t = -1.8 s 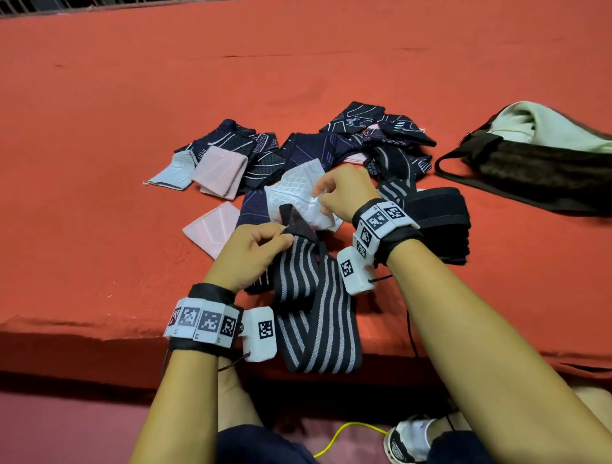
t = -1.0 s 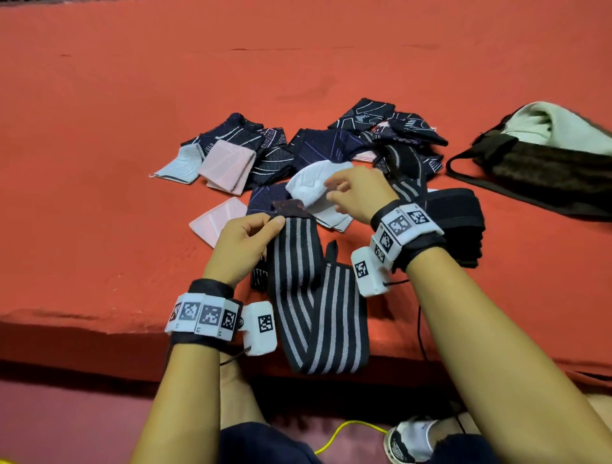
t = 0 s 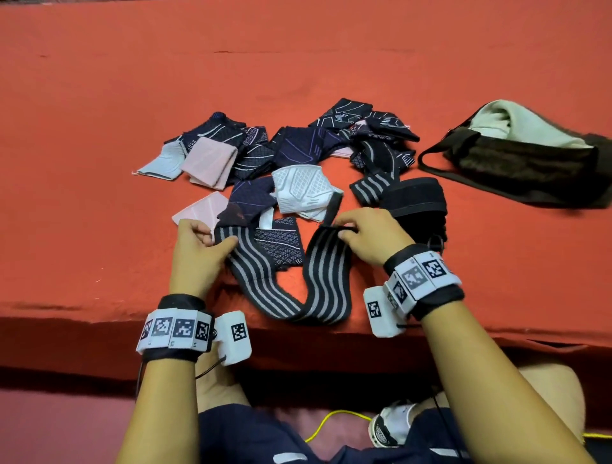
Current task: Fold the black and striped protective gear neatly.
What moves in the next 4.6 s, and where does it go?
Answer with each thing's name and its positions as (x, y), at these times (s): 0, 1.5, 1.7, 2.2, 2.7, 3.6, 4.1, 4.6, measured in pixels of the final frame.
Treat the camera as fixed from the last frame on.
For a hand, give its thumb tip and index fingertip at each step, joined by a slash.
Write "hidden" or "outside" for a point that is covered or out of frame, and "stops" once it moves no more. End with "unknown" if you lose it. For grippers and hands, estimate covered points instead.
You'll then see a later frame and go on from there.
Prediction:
black wrap with grey stripes: (287, 298) (264, 292) (270, 284) (308, 250) (366, 272) (380, 274) (392, 272) (391, 272)
navy sleeve with purple lines: (251, 197) (251, 197) (251, 197) (251, 197) (251, 197) (264, 205) (258, 206) (252, 209)
left hand: (234, 236)/(210, 229) (229, 242)/(233, 242) (229, 236)/(234, 236) (257, 221)/(258, 216) (315, 270)/(311, 276) (272, 245)/(281, 232) (245, 247)/(255, 230) (289, 264)/(279, 245)
right hand: (341, 232)/(330, 224) (279, 301)/(290, 293) (294, 286)/(301, 289) (346, 255)/(355, 265) (395, 251)/(396, 249) (298, 267)/(302, 252) (313, 273)/(316, 266) (300, 290)/(319, 268)

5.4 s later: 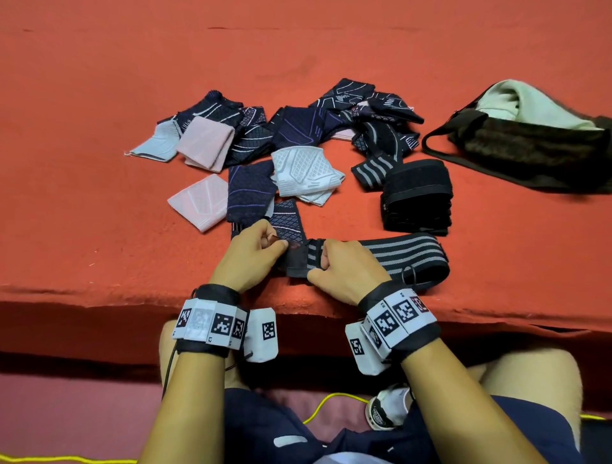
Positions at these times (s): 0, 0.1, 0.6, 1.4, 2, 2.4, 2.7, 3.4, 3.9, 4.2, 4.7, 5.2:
black wrap with grey stripes: (394, 256) (392, 257) (390, 256) (389, 256) (392, 256) (413, 253) (416, 252) (409, 253) (362, 269) (362, 268) (414, 257) (352, 265)
left hand: (285, 243)/(271, 247) (282, 246)/(272, 246) (283, 254)/(301, 249) (305, 257)/(308, 248) (296, 238)/(293, 223) (347, 242)/(350, 233) (337, 235)/(349, 235) (350, 252)/(355, 237) (355, 261)/(362, 248) (357, 263)/(354, 245) (354, 266)/(355, 245) (354, 265)/(323, 244)
right hand: (310, 272)/(324, 266) (311, 274)/(328, 269) (312, 268)/(326, 274) (308, 258)/(309, 258) (324, 261)/(314, 255) (341, 270)/(347, 251) (352, 272)/(354, 255) (362, 272)/(356, 257) (366, 256)/(369, 256) (371, 252)/(369, 254) (358, 256)/(350, 258) (357, 256)/(362, 262)

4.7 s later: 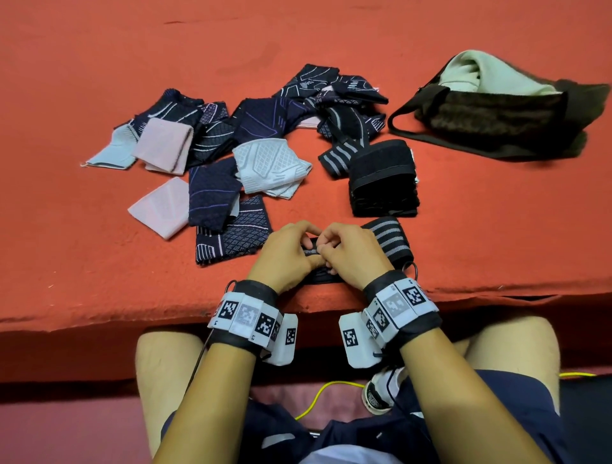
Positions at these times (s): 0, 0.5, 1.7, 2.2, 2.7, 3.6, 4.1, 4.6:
black wrap with grey stripes: (382, 241) (322, 256) (295, 247) (273, 249) (273, 242) (329, 241) (323, 245) (337, 237)
left hand: (324, 257)/(323, 236) (323, 256)/(291, 238) (275, 238)/(253, 228) (252, 238)/(241, 234) (272, 240)/(256, 213) (333, 256)/(325, 221) (307, 241)/(298, 224) (326, 237)/(308, 211)
right hand: (326, 246)/(318, 249) (326, 247)/(332, 251) (323, 238)/(314, 232) (305, 248)/(290, 237) (280, 254)/(274, 246) (342, 224)/(345, 214) (351, 226)/(356, 235) (362, 219)/(373, 225)

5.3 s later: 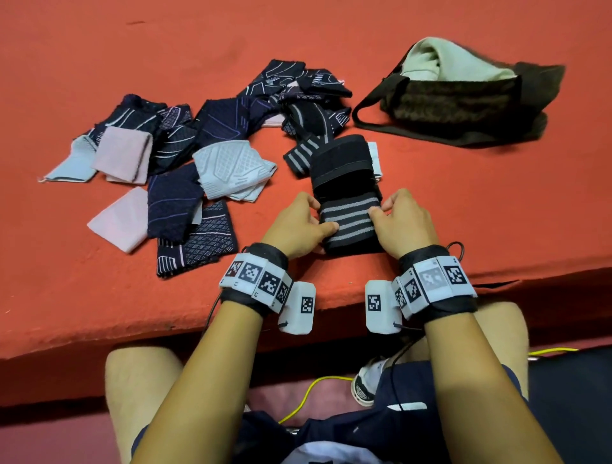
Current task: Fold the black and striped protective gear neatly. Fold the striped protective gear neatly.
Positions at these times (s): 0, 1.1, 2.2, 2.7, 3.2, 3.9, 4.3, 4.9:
black wrap with grey stripes: (350, 223) (347, 229) (365, 214) stops
black wrap with grey stripes: (308, 145) (308, 145) (303, 160) (300, 157) (270, 138) (236, 153) (255, 131) (251, 141)
left hand: (337, 225)/(319, 210) (316, 208)/(308, 210) (299, 159)/(293, 144) (300, 168)/(296, 152) (259, 146)/(263, 133) (225, 177)/(231, 164) (231, 189)/(237, 190) (227, 202)/(232, 212)
right hand: (375, 204)/(383, 208) (371, 205)/(364, 206) unknown

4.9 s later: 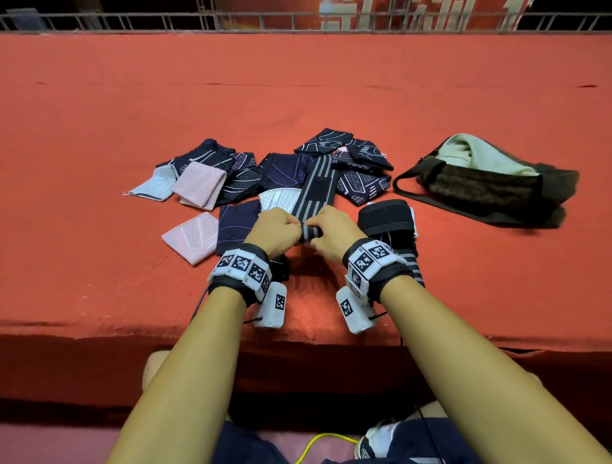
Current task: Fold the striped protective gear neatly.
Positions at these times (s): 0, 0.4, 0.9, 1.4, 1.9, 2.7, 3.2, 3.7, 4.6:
black wrap with grey stripes: (317, 191) (318, 196) (319, 205) (323, 197) (324, 192) (321, 189) (308, 187) (306, 159) (335, 112)
left hand: (291, 236)/(294, 245) (290, 236)/(284, 238) (265, 274)/(274, 272) (292, 242)/(293, 244) (305, 234)/(306, 225) (304, 232)/(309, 206) (308, 203)/(302, 186) (299, 172)/(299, 163) (318, 112)/(323, 113)
right hand: (314, 241)/(305, 238) (306, 246)/(303, 248) (305, 270)/(314, 276) (318, 245)/(318, 249) (324, 225)/(321, 226) (315, 223)/(311, 220) (313, 195)/(312, 194) (317, 165)/(310, 164) (348, 105)/(347, 115)

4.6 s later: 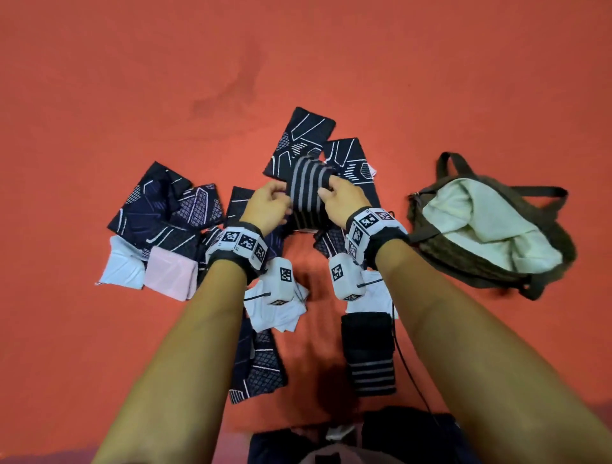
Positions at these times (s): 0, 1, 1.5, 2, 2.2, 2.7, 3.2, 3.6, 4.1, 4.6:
black wrap with grey stripes: (308, 191) (287, 171) (285, 155) (281, 149) (281, 150) (282, 148) (285, 143) (289, 138) (280, 154) (257, 238)
dark sleeve with pink lattice pattern: (342, 171) (342, 171) (342, 171) (342, 171) (342, 171) (342, 171) (352, 160) (371, 167) (349, 165) (349, 165)
left hand: (286, 197)/(292, 188) (281, 191)/(284, 192) (290, 185)/(296, 173) (285, 162)/(290, 158) (291, 182)/(287, 180) (299, 186)/(301, 185) (300, 195)/(304, 182) (300, 189)/(296, 170) (284, 189)/(291, 179) (250, 258)/(253, 246)
right hand: (323, 188)/(323, 191) (295, 190)/(298, 186) (307, 174)/(294, 158) (304, 169)/(302, 165) (303, 167)/(302, 166) (306, 164)/(307, 167) (302, 151)/(310, 155) (314, 140)/(317, 149) (295, 173)/(296, 180) (270, 280)/(264, 274)

